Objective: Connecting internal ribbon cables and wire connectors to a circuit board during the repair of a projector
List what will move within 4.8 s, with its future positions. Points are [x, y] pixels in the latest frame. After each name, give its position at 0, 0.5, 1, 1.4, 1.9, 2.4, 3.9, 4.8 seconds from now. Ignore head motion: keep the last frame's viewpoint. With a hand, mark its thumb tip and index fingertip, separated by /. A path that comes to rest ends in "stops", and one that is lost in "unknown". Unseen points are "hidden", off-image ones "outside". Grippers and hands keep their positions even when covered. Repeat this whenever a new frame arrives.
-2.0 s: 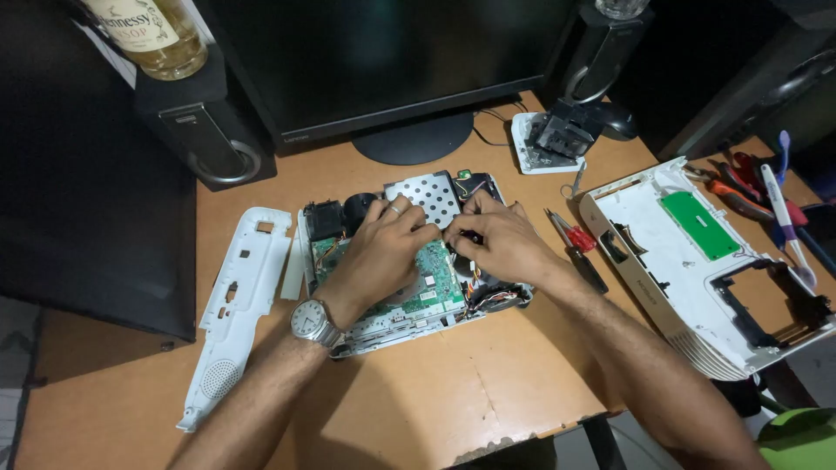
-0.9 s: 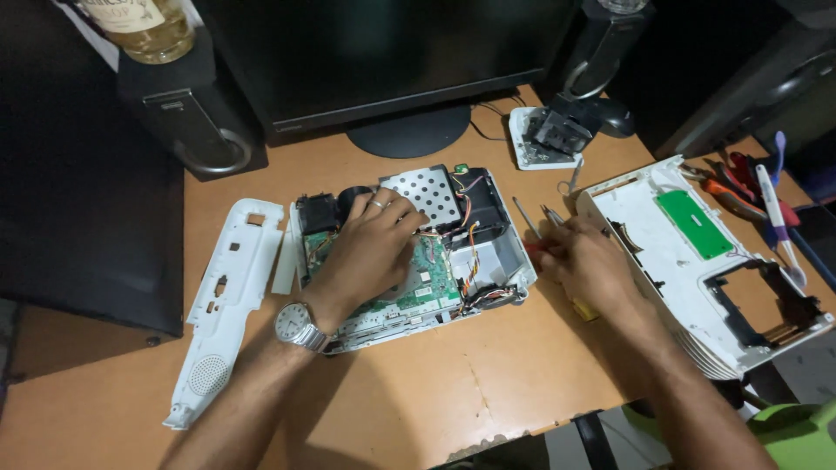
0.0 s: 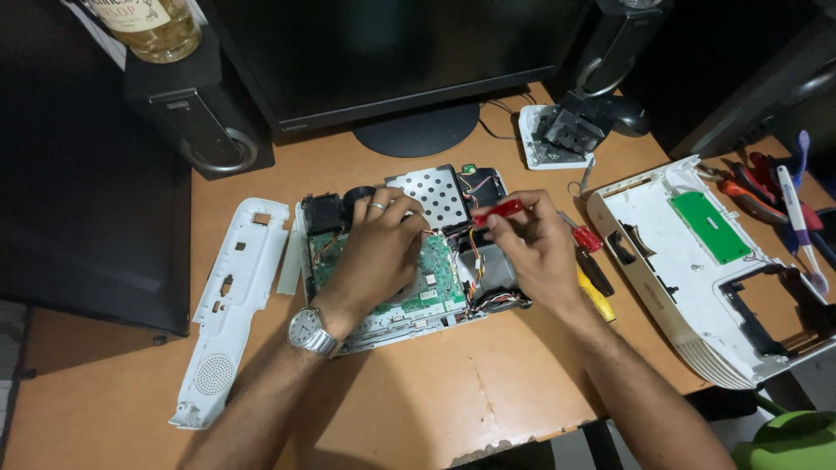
small red-handled screwdriver: [494, 213] [485, 223] [482, 232] [485, 229] [492, 220] [497, 213] stops
right hand: [487, 220]/[497, 206] [479, 226]/[489, 214] [475, 239]/[480, 226] [482, 236]/[487, 222] [491, 224]/[497, 214] [502, 217]/[505, 210] stops

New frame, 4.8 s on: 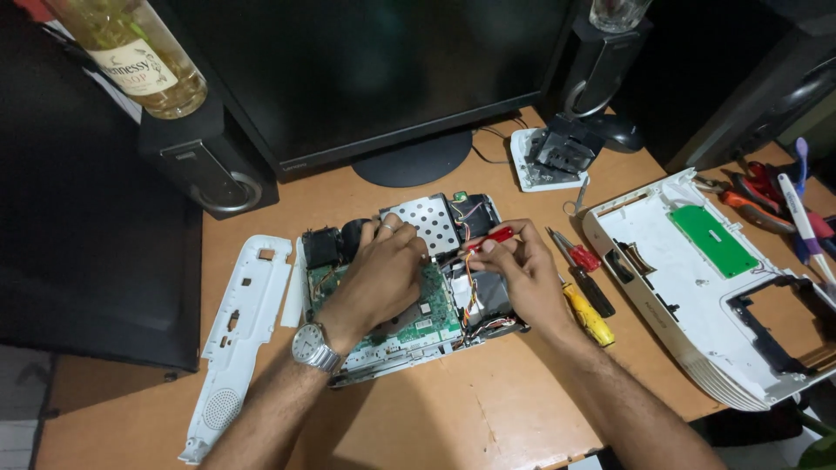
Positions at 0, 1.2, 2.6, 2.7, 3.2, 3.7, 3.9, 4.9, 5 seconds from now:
small red-handled screwdriver: [487, 240] [485, 243] [538, 247] [533, 251] hidden hidden hidden hidden hidden
left hand: [411, 270]/[418, 269] [422, 262]/[422, 266] [419, 279]/[411, 232] [420, 279]/[410, 232] [329, 343]/[306, 293] [348, 360]/[319, 323] [349, 364]/[322, 326] [321, 363]/[316, 330] [313, 361]/[312, 332]
right hand: [489, 241]/[491, 233] [484, 247]/[490, 234] [529, 264]/[540, 238] [524, 262]/[533, 246] [522, 248]/[532, 246] [434, 352]/[434, 298] [439, 353]/[437, 302] [433, 318]/[432, 296] [421, 308]/[424, 291]

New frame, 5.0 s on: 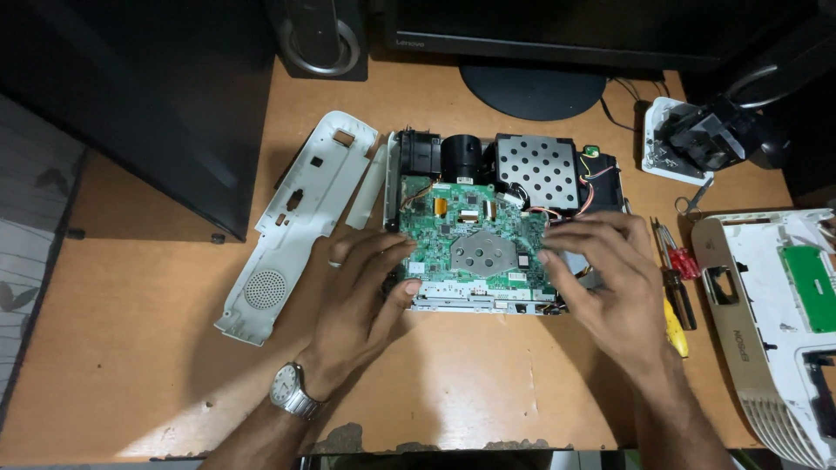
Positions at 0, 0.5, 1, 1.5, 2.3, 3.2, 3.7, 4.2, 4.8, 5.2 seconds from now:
left hand: [412, 283]/[411, 249] [418, 287]/[416, 259] [417, 285]/[418, 261] [417, 285]/[419, 263] [426, 193]/[451, 176] [368, 218]/[383, 201] [414, 251]/[416, 229] [415, 250]/[415, 241] stops
right hand: [540, 263]/[546, 245] [501, 220]/[487, 216] [498, 221]/[492, 219] [498, 220]/[496, 220] [498, 220]/[490, 210] [485, 216]/[489, 212] [476, 208]/[484, 216] [491, 201]/[487, 210] [469, 221]/[473, 215] [467, 215]/[471, 212]

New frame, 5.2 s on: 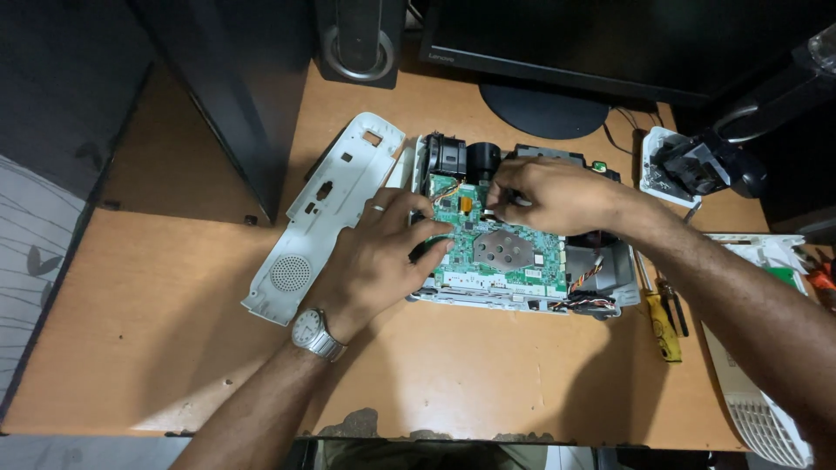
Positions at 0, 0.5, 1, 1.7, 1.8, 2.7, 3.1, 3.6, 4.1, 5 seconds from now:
right hand: [495, 210]/[496, 209] [494, 214]/[495, 213] [503, 223]/[497, 225] [493, 209]/[488, 211] [493, 210]/[486, 208] [481, 195]/[483, 197] [472, 212]/[458, 206] [468, 212]/[454, 200] [465, 212]/[462, 209] [459, 203]/[459, 204]

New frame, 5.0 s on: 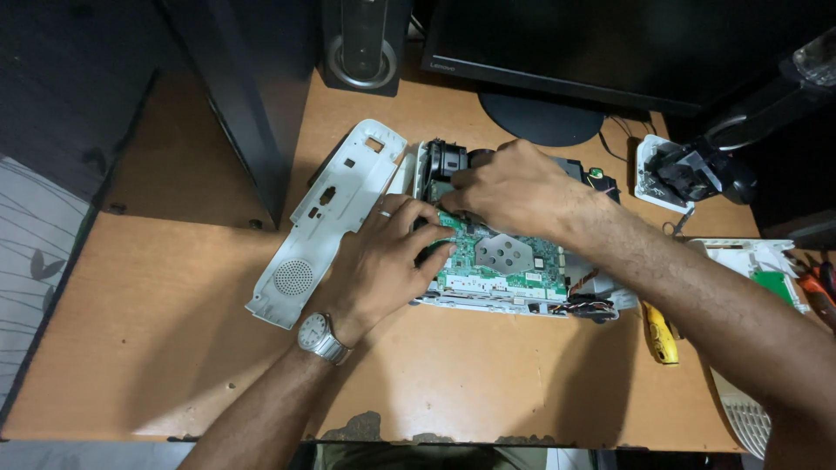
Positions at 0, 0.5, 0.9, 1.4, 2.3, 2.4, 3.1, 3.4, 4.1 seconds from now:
right hand: [463, 207]/[463, 209] [467, 218]/[459, 206] [529, 219]/[521, 213] [529, 220]/[519, 221] [524, 221]/[512, 220] [524, 223]/[513, 222] [522, 222]/[515, 221] [523, 222]/[518, 225] [524, 223]/[515, 219]

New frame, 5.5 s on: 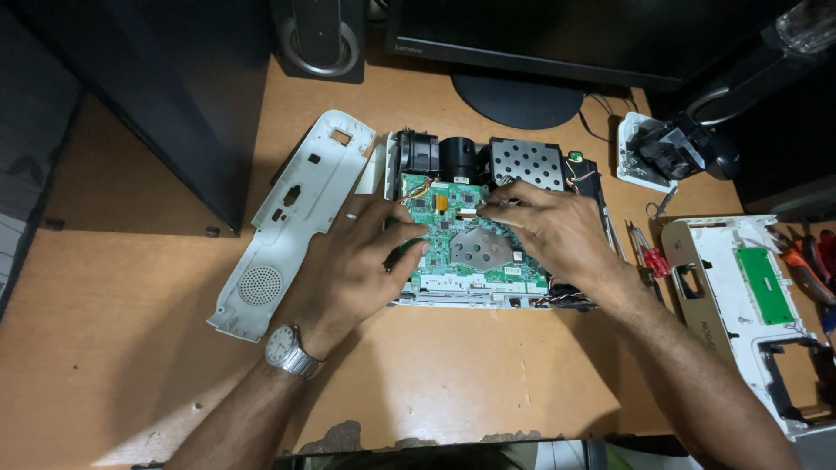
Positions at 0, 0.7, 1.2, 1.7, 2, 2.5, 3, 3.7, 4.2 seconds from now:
left hand: [422, 238]/[422, 232] [422, 236]/[420, 233] [418, 237]/[421, 234] [419, 234]/[420, 238] [424, 236]/[429, 236] [466, 221]/[470, 220] [467, 218]/[475, 218] [458, 219]/[473, 219] [456, 228]/[474, 225]
right hand: [502, 218]/[482, 223] [497, 222]/[491, 222] [467, 233]/[472, 225] [462, 221]/[464, 221] [471, 226]/[466, 221] [517, 232]/[509, 220] [563, 233]/[558, 227] stops

